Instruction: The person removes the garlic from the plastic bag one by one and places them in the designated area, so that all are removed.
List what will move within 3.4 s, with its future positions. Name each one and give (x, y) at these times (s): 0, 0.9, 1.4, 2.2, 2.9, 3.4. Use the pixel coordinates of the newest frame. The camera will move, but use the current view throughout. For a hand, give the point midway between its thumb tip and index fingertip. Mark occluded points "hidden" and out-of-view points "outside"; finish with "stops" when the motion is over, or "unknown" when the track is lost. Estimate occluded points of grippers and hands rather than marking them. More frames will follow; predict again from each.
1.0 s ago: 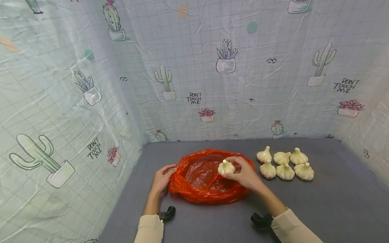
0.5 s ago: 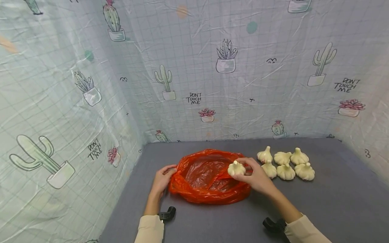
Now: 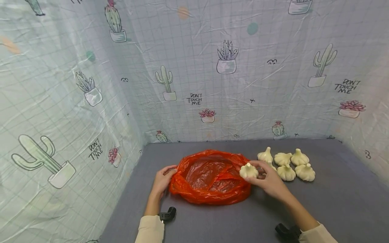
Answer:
white garlic bulb: (248, 172) (262, 177) (266, 181) (272, 186) (273, 186) (274, 189)
right hand: (247, 170) (260, 176) (263, 179) (270, 185) (272, 185) (274, 184)

